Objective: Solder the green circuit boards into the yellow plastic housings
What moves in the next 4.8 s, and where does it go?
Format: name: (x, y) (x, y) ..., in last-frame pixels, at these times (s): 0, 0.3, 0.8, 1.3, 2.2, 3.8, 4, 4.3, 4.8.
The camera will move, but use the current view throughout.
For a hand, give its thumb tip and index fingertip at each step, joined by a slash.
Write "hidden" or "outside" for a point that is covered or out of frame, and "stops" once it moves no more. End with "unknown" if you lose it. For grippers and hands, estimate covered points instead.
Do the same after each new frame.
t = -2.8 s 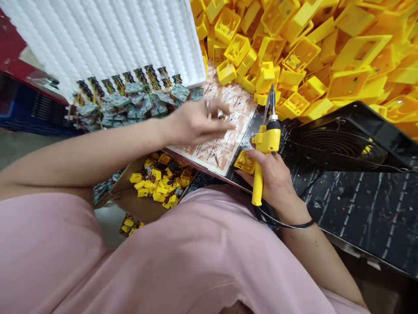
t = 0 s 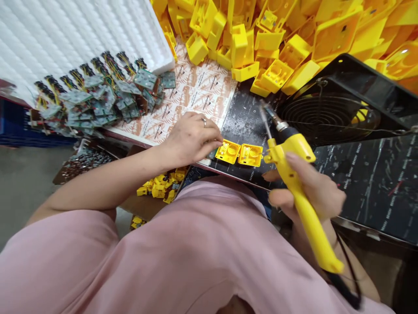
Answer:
yellow soldering gun: hidden (278, 145) (276, 177) (263, 178) (276, 175) (275, 188) (266, 186) (258, 188) hidden
left hand: (220, 140)/(219, 143) (220, 143)/(219, 146) (220, 141)/(217, 144) (223, 139)/(215, 143) (221, 141)/(217, 143) (219, 147)/(216, 150) (219, 148)/(216, 151) (219, 148)/(215, 151) (224, 149)/(219, 152)

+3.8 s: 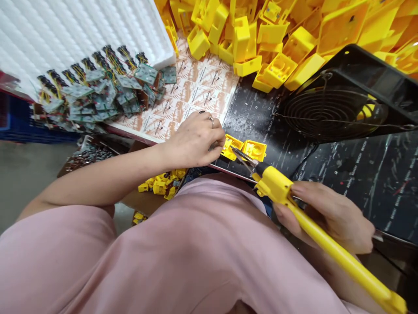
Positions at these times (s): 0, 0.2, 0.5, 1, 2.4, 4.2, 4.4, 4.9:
yellow soldering gun: (275, 185) (266, 183) (258, 184) hidden (265, 106) (282, 181) (266, 175) (276, 174)
yellow plastic housing: (231, 147) (231, 147) (231, 147) (233, 149) (236, 127) (240, 137) stops
left hand: (219, 143)/(216, 146) (219, 145)/(216, 147) (219, 145)/(216, 147) (224, 146)/(220, 148) (219, 134)/(227, 138) (223, 133)/(223, 136) (226, 133)/(224, 134) (229, 130)/(223, 132)
right hand: (272, 200)/(284, 187) (266, 197)/(274, 200) (262, 197)/(268, 206) unknown

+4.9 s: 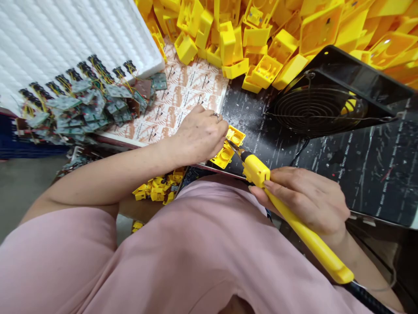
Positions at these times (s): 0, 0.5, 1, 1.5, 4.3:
yellow soldering gun: (271, 171) (281, 169) (268, 162) (280, 162) hidden
left hand: (223, 132)/(217, 133) (222, 132)/(217, 135) (222, 129)/(221, 132) (221, 130)/(221, 132) (218, 157)/(228, 121)

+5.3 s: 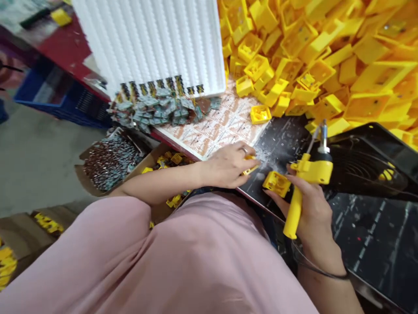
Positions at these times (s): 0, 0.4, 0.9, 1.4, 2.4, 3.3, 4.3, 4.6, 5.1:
yellow soldering gun: (313, 171) (313, 171) (283, 162) (274, 160) (281, 162) (294, 171) (317, 227) (293, 218) (294, 215)
yellow plastic housing: (250, 164) (253, 172) (253, 172) (251, 171) (252, 168) (260, 177) stops
yellow plastic housing: (277, 183) (273, 183) (266, 182) (265, 181) (264, 180) (272, 190) (278, 189) stops
green circuit board with brown back: hidden hidden (199, 95) (221, 71) (235, 127) stops
green circuit board with wires: hidden hidden hidden hidden (227, 33) (223, 156) (233, 170) stops
left hand: (251, 173)/(259, 166) (222, 119)/(222, 115) (210, 87)/(201, 85) (226, 66)/(219, 61) (242, 37)/(227, 32) (233, 159)/(227, 142) (241, 169)/(239, 173) (242, 170)/(239, 173) (242, 171)/(236, 172)
right hand: (266, 187)/(282, 171) (263, 188)/(281, 171) (248, 183)/(259, 167) (248, 177)/(252, 165) (250, 177)/(258, 164) (251, 192)/(268, 173) (309, 236)/(334, 220) (286, 229)/(299, 226) (295, 234)/(301, 238)

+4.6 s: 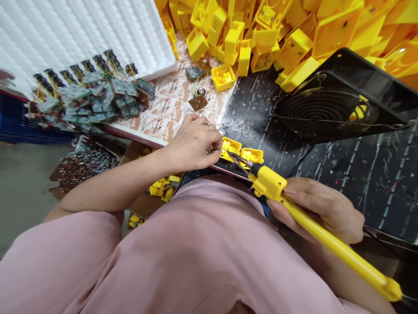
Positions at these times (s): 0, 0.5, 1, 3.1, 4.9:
yellow soldering gun: (270, 184) (270, 181) (278, 173) hidden (321, 159)
yellow plastic housing: (231, 149) (231, 149) (227, 148) (228, 146) (234, 137)
left hand: (216, 148)/(215, 151) (217, 149)/(212, 152) (216, 155)/(217, 141) (219, 137)/(216, 140) (214, 125)/(215, 129)
right hand: (266, 195)/(274, 191) (273, 199)/(279, 202) (271, 187)/(316, 164) unknown

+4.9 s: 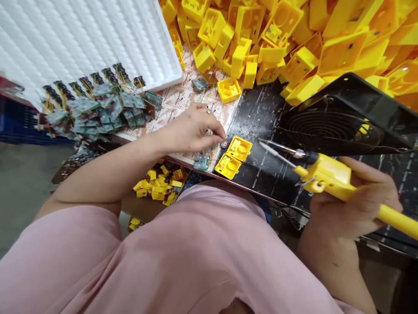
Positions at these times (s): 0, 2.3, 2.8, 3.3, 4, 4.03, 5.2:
yellow soldering gun: (327, 175) (274, 172) (289, 174) (310, 166) (249, 85) (245, 87) (288, 114)
yellow plastic housing: (229, 90) (229, 90) (229, 90) (229, 90) (234, 120) (233, 120) (245, 138)
green circuit board with brown back: (203, 110) (203, 110) (203, 110) (203, 110) (203, 110) (203, 110) (207, 120)
left hand: (220, 137)/(221, 140) (230, 138)/(227, 141) (230, 137)/(229, 142) (228, 99)/(225, 99) (192, 90)/(203, 94) (192, 90)/(202, 93) (192, 122)/(200, 123)
right hand: (353, 187)/(339, 155) (268, 182)/(284, 191) (285, 185)/(294, 192) (279, 192)/(318, 164) (237, 127)/(229, 112) (237, 127)/(229, 112) (253, 144)/(251, 135)

